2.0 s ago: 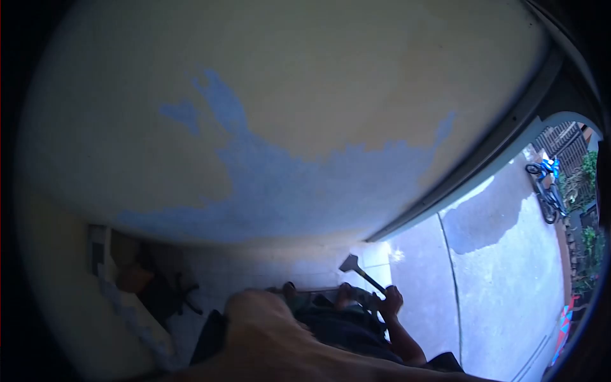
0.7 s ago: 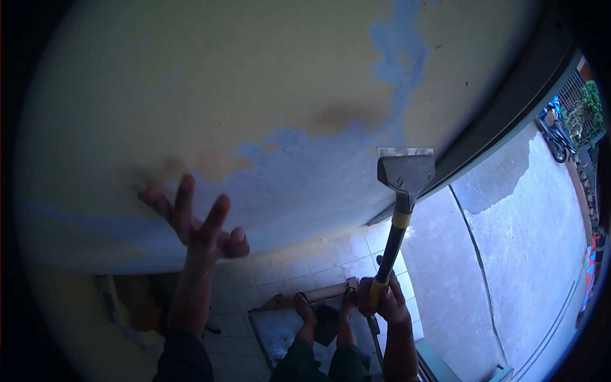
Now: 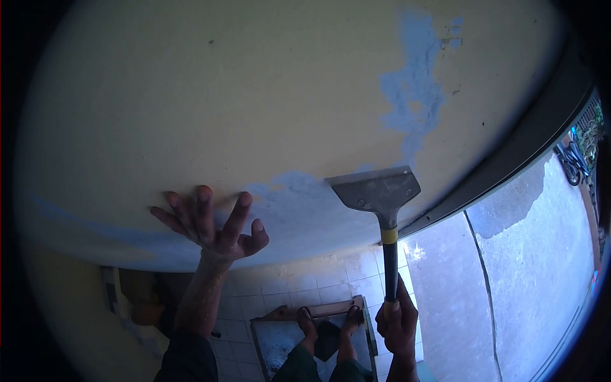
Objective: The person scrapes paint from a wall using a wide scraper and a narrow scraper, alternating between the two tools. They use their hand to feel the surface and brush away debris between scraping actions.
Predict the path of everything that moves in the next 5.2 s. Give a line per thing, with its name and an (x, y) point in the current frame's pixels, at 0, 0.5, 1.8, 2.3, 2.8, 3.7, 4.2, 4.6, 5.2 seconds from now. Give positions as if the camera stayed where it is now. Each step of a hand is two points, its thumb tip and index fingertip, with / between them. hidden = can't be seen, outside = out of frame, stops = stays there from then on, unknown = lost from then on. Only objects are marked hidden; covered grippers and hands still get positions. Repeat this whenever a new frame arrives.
wide metal scraper with black and yellow handle: (389, 235) (391, 233) (383, 238) (381, 235) (380, 227) (391, 229) (399, 225) (389, 229) (393, 227)
right hand: (395, 299)/(393, 275) (399, 294)/(397, 271) (390, 297)/(391, 274) (389, 299)/(387, 276) (385, 299)/(383, 274) (410, 314)/(394, 286) (418, 311)/(403, 286) (413, 313)/(396, 291) (416, 312)/(403, 289)

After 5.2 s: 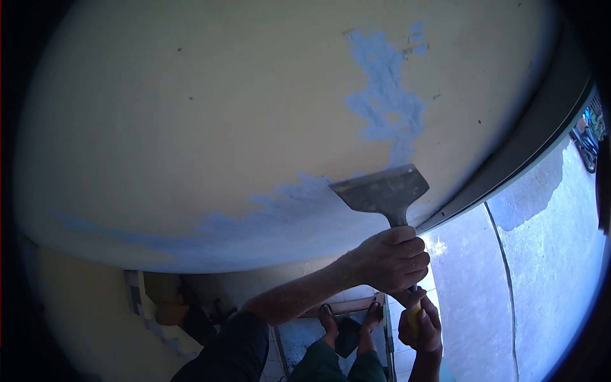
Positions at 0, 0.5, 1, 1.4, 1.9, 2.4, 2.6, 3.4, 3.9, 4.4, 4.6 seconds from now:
wide metal scraper with black and yellow handle: (400, 227) (404, 226) (405, 222) (404, 221) (403, 219) (400, 211) (403, 194) (409, 227) (414, 224) (403, 215) (402, 225)
left hand: (415, 272)/(410, 266) (427, 276)/(417, 267) (429, 278)/(417, 266) (433, 281)/(415, 266) (432, 284)/(416, 268) (435, 291)/(413, 271) (437, 289)/(411, 268) (432, 281)/(417, 266) (440, 280)/(424, 267) (433, 272)/(416, 262) (427, 279)/(413, 269)

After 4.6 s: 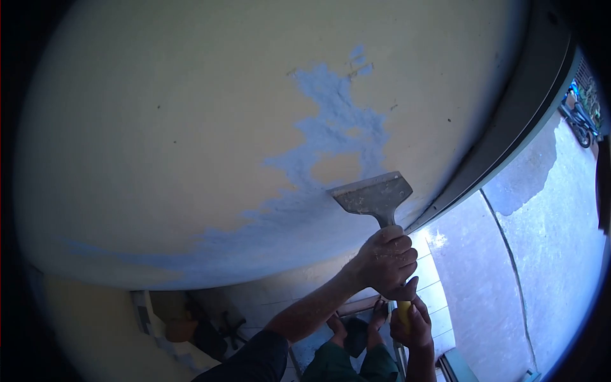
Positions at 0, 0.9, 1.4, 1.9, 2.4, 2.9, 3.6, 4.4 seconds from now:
wide metal scraper with black and yellow handle: (388, 226) (389, 217) (388, 226) (393, 210) (397, 220) (399, 216) (409, 201) (393, 208)
left hand: (415, 276)/(400, 268) (419, 275)/(403, 264) (413, 279)/(403, 267) (424, 269)/(408, 260) (421, 270)/(410, 261) (427, 267)/(413, 259) (438, 263)/(422, 254) (423, 269)/(410, 262)
right hand: (413, 309)/(404, 287) (417, 310)/(407, 285) (414, 312)/(405, 287) (419, 306)/(409, 280) (419, 306)/(409, 282) (422, 304)/(413, 281) (428, 305)/(416, 279) (418, 308)/(409, 283)

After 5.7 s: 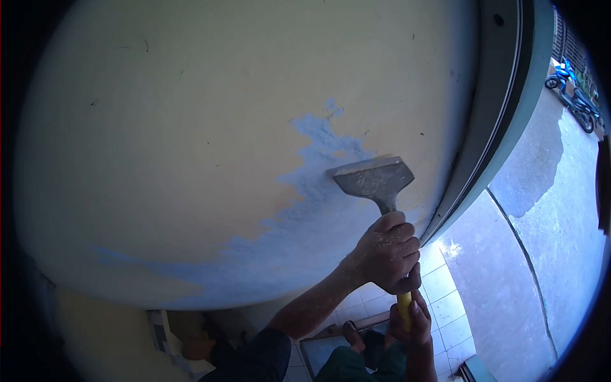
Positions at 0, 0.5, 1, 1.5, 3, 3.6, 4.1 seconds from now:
wide metal scraper with black and yellow handle: (389, 213) (398, 213) (397, 206) (404, 179) (396, 159) (331, 304) (372, 316)
left hand: (416, 263)/(402, 260) (423, 259)/(412, 252) (427, 255)/(413, 250) (429, 254)/(414, 249) (430, 234)/(411, 229) (356, 323)/(348, 326) (299, 351)/(304, 348)
right hand: (415, 302)/(401, 284) (426, 299)/(408, 286) (429, 297)/(411, 281) (430, 298)/(414, 271) (444, 289)/(422, 260) (360, 351)/(358, 343) (359, 353)/(350, 345)

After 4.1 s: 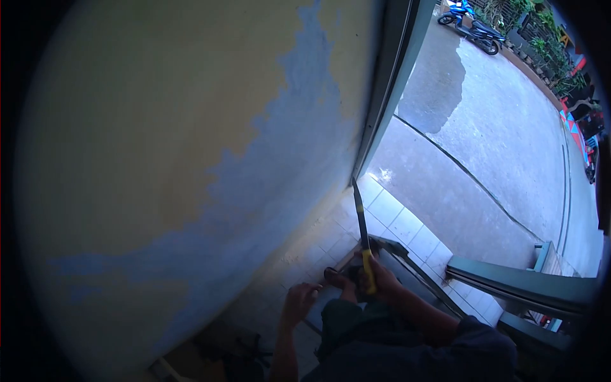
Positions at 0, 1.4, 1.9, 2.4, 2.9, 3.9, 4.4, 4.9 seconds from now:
wide metal scraper with black and yellow handle: (361, 216) (347, 121) (346, 129) (357, 121) (351, 126) (344, 136) (351, 127) (365, 111)
left hand: (315, 292)/(318, 287) (145, 208)/(90, 198) (186, 213)/(136, 173) (320, 63)/(345, 33) (324, 65)/(353, 30) (306, 65)/(333, 18) (306, 69)/(330, 23) (303, 67)/(331, 23)
right hand: (372, 255)/(357, 255) (357, 181)/(341, 199) (362, 186)/(343, 205) (367, 179)/(344, 199) (361, 186)/(340, 204) (360, 186)/(341, 207) (367, 178)/(350, 199) (369, 167)/(353, 186)

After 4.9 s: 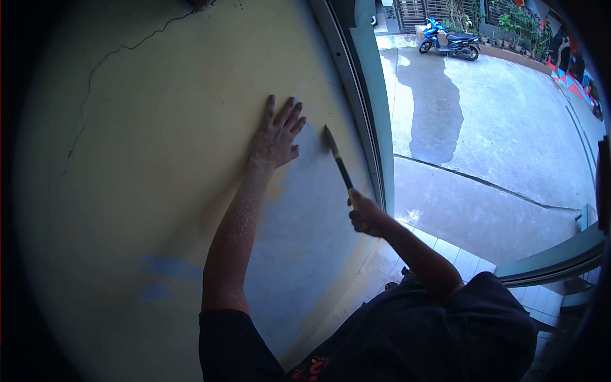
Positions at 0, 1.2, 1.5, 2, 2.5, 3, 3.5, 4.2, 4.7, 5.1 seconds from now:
wide metal scraper with black and yellow handle: (339, 160) (331, 176) (331, 173) (333, 171) (336, 171) (340, 167) (343, 162) (338, 165) (338, 167) (342, 164)
right hand: (350, 193)/(346, 209) (345, 203)/(341, 221) (348, 201)/(345, 218) (348, 200)/(345, 217) (351, 201)/(346, 218) (355, 198)/(350, 215) (355, 192)/(350, 209) stops

